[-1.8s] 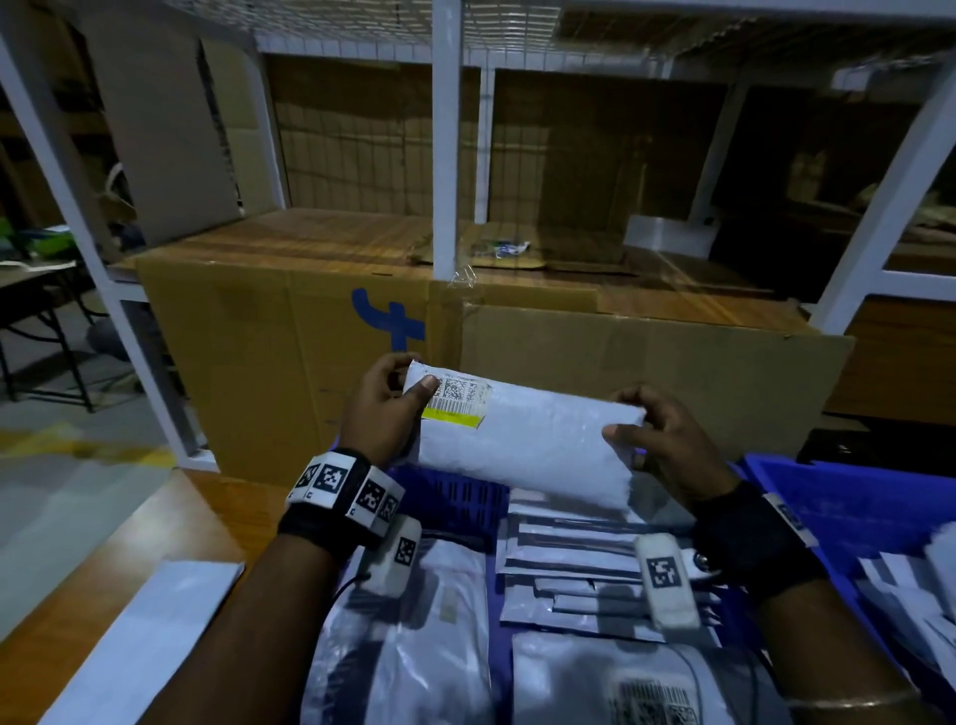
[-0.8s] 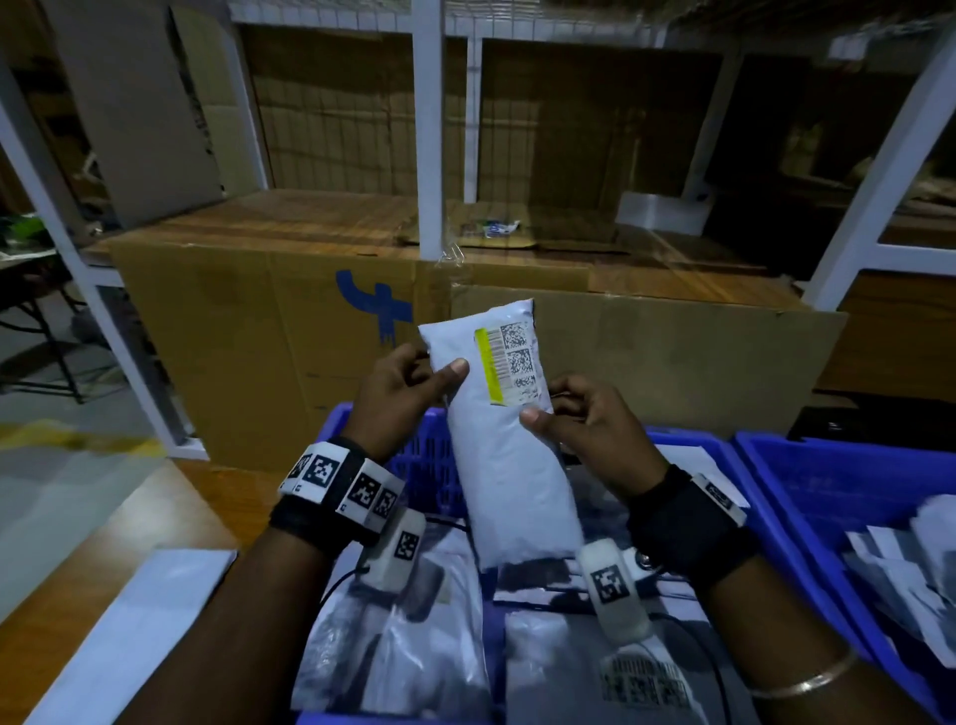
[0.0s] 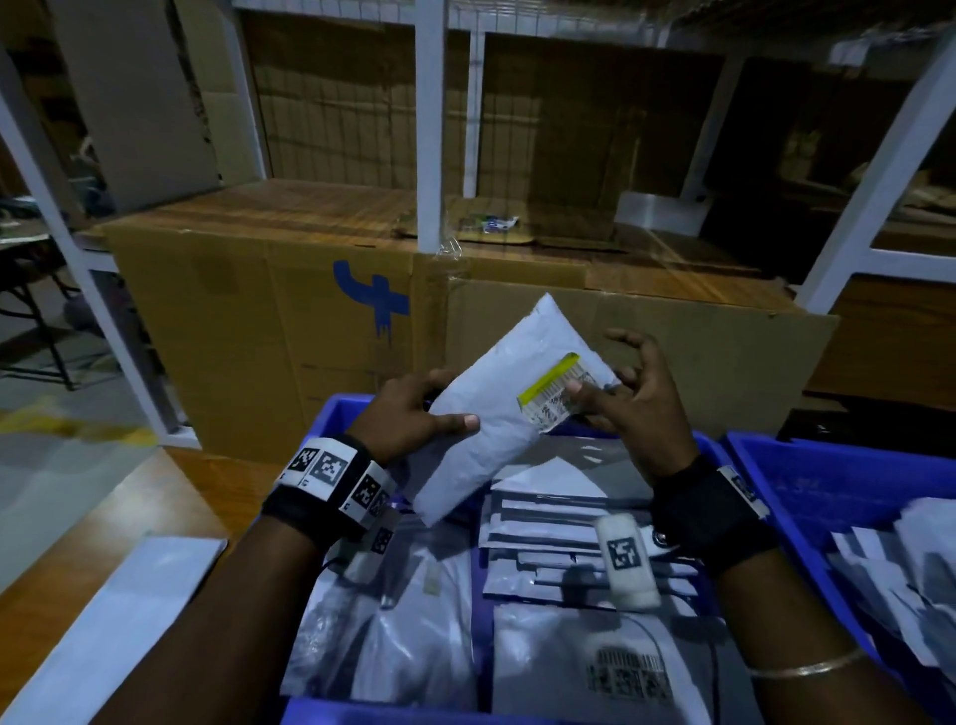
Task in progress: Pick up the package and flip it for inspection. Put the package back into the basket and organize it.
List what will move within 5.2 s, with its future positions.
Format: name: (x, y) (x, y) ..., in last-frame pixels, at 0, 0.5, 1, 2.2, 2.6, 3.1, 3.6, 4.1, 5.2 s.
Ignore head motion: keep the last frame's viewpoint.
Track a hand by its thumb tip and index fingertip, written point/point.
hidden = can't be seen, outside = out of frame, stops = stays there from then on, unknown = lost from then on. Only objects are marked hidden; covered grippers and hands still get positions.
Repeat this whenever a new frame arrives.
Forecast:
white mailer with corner label: (500, 408) (506, 439) (517, 422) (524, 420) (532, 447) (581, 512) (616, 609) (620, 635) (616, 623)
left hand: (481, 419)/(478, 383) (486, 448)/(488, 422) (456, 432)/(443, 404) (454, 388)/(446, 375) (482, 400)/(461, 402) (523, 445)/(506, 439) (522, 545)/(527, 523) (533, 572)/(539, 544) (489, 418)/(475, 428)
right hand: (569, 384)/(602, 338) (555, 450)/(568, 356) (580, 436)/(602, 367) (575, 427)/(600, 384) (588, 460)/(599, 407) (573, 512)/(564, 476) (604, 601)/(595, 576) (602, 632)/(578, 592) (493, 543)/(477, 546)

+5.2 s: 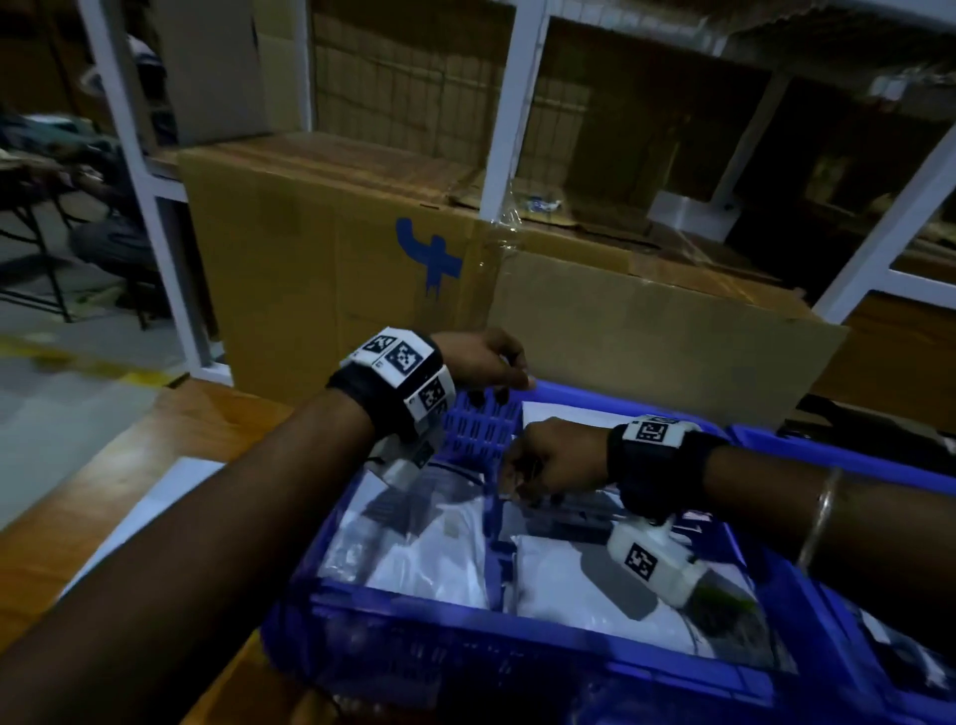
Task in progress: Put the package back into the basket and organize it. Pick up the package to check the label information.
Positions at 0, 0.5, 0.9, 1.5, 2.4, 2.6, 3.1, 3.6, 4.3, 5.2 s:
white mailer with central label: (429, 541) (429, 541) (429, 541) (390, 529) (488, 375) (517, 362) (547, 350) (579, 349) (596, 393) (610, 407)
left hand: (536, 377)/(519, 385) (416, 366)/(400, 370) (409, 371)/(397, 378) (401, 360)/(390, 371) (467, 363)/(451, 351) (490, 343)/(480, 327) (491, 326)/(466, 319) (526, 312)/(480, 349) (518, 351)/(517, 338) (534, 333)/(525, 332)
right hand: (525, 489)/(509, 491) (426, 475)/(410, 475) (438, 508)/(406, 509) (402, 475)/(396, 466) (553, 356)/(556, 340) (600, 361)/(597, 350) (640, 344)/(647, 339) (660, 379)/(676, 383) (682, 381)/(725, 366) (634, 380)/(655, 377)

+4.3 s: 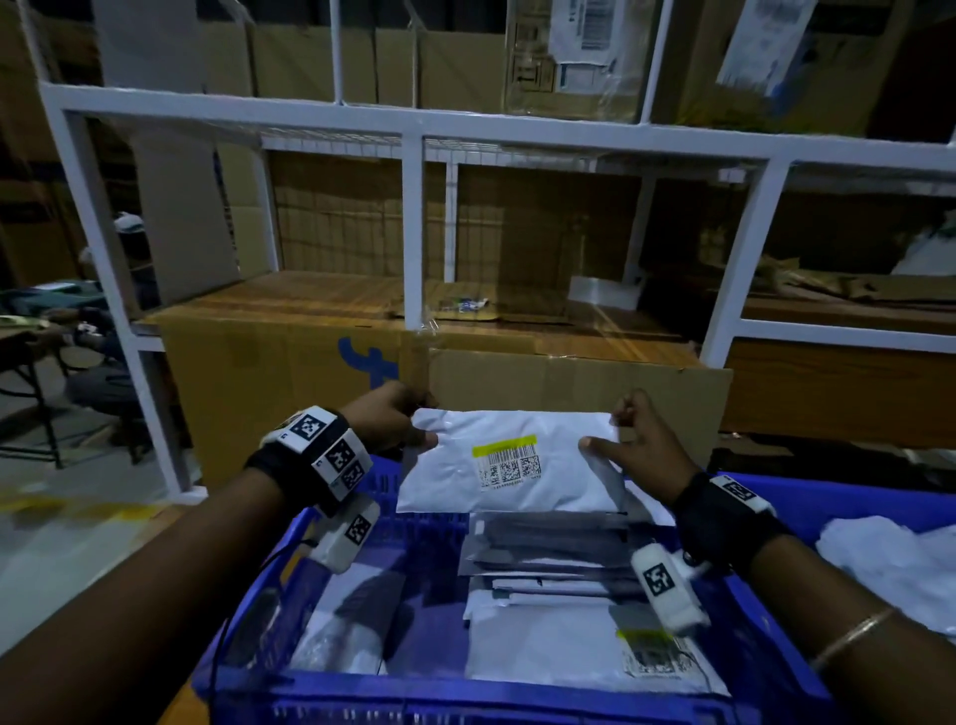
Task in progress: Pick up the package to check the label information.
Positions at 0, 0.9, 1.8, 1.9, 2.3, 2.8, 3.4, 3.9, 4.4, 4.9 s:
white mailer with central label: (511, 462) (516, 472) (483, 479) (487, 476) (511, 499) (535, 545) (585, 627) (591, 648) stops
left hand: (437, 436)/(436, 425) (444, 419)/(434, 420) (403, 392)/(396, 400) (402, 393)/(396, 401) (420, 434)/(407, 439) (438, 488)/(434, 483) (479, 565)/(486, 562) (520, 609)/(511, 579) (546, 625)/(552, 616) (557, 638)/(563, 627)
right hand: (583, 440)/(614, 421) (533, 446)/(551, 440) (543, 460)/(556, 466) (555, 450)/(568, 459) (571, 472)/(568, 460) (595, 509)/(568, 490) (606, 613)/(569, 564) (613, 640)/(580, 587) (658, 658)/(594, 582) (692, 686)/(607, 607)

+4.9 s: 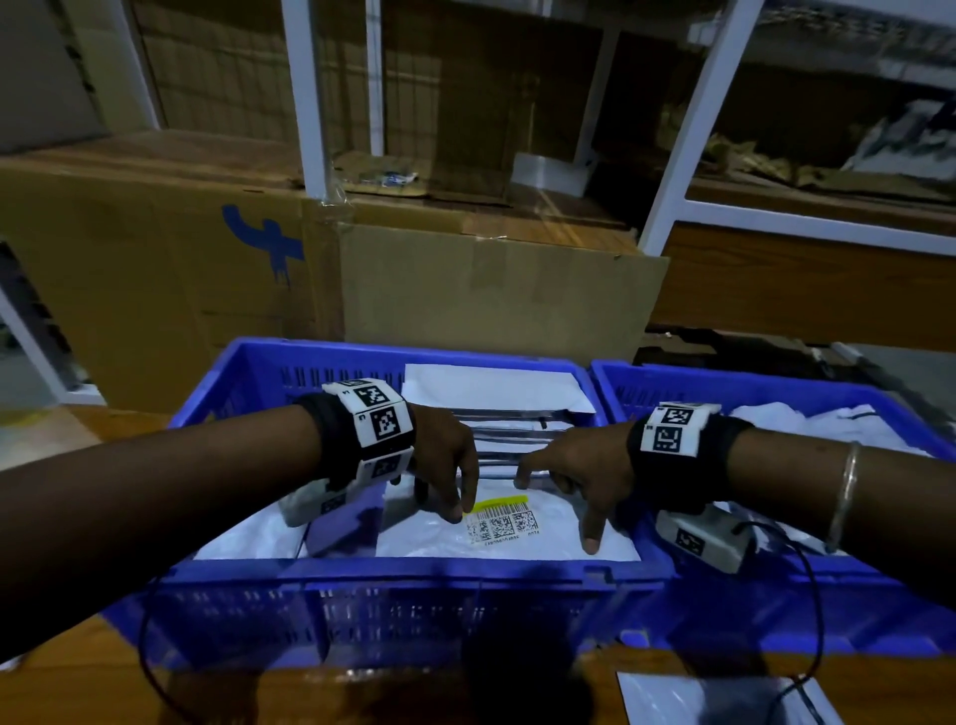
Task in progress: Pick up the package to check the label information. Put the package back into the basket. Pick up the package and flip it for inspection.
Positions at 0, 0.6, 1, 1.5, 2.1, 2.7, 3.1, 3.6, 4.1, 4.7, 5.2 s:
white mailer with black stripe: (257, 535) (257, 535) (257, 535) (257, 535) (258, 520) (268, 408) (390, 330) (429, 308) (437, 307) (443, 306) (464, 287)
left hand: (464, 516)/(473, 506) (382, 380)/(382, 384) (241, 372)/(239, 372) (217, 362)/(223, 364) (233, 364)/(234, 368) (257, 300)/(251, 319) (351, 306)/(327, 335) (359, 291)/(349, 314) (343, 290)/(347, 296) (339, 284)/(348, 303) (379, 343)/(373, 327)
right hand: (587, 550)/(519, 487) (461, 420)/(448, 423) (317, 411)/(304, 421) (285, 460)/(290, 448) (272, 484)/(277, 450) (310, 343)/(324, 334) (451, 291)/(448, 280) (500, 300)/(498, 293) (512, 305)/(511, 301) (521, 305)/(520, 293) (538, 288)/(541, 279)

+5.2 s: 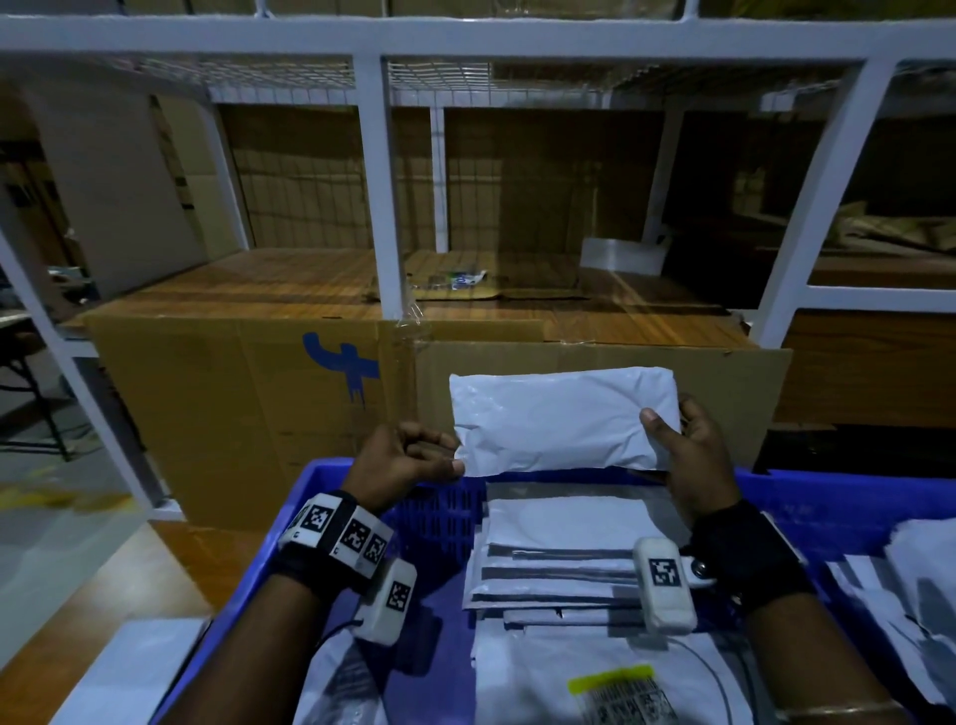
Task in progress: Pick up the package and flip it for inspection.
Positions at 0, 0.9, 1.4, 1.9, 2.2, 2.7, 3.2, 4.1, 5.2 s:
white mailer with black stripe: (565, 422) (546, 433) (533, 420) (531, 424) (526, 436) (523, 460) (508, 457) (570, 458) (579, 511)
left hand: (461, 472)/(454, 453) (455, 445)/(444, 429) (405, 430)/(433, 423) (432, 416)/(422, 446) (440, 427)/(443, 431) (431, 422)/(438, 428) (409, 414)/(413, 428) (473, 481)/(461, 451) (522, 522)/(521, 490)
right hand: (641, 402)/(641, 388) (627, 410)/(640, 381) (647, 451)/(616, 391) (632, 412)/(638, 449) (626, 411)/(631, 454) (605, 434)/(597, 425) (594, 452)/(601, 409) (657, 447)/(650, 418) (614, 533)/(606, 503)

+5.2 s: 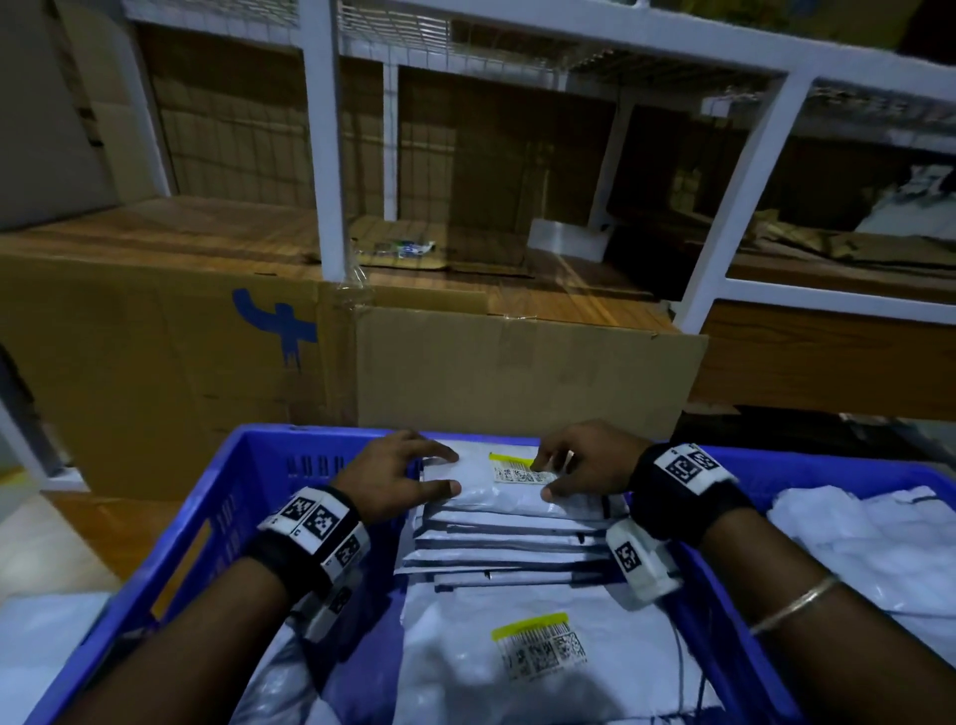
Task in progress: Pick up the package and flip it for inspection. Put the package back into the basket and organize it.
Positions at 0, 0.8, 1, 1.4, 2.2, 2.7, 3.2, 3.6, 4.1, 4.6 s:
crumpled white mailer: (281, 688) (281, 688) (281, 688) (281, 688) (281, 688) (281, 688) (260, 666) (292, 605) (330, 543) (371, 527)
left hand: (457, 487)/(457, 457) (455, 503)/(451, 468) (457, 502)/(447, 459) (411, 484)/(396, 453) (226, 490)/(238, 469) (215, 477)/(231, 457) (205, 474)/(219, 455) (220, 468)/(224, 445) (298, 420)/(283, 453) (367, 418)/(361, 435)
right hand: (542, 497)/(537, 470) (545, 510)/(536, 465) (546, 498)/(536, 455) (484, 495)/(474, 483) (288, 559)/(278, 559) (256, 638)/(259, 597) (247, 643)/(250, 606) (269, 547)/(264, 518) (355, 429)/(364, 434) (388, 421)/(412, 433)

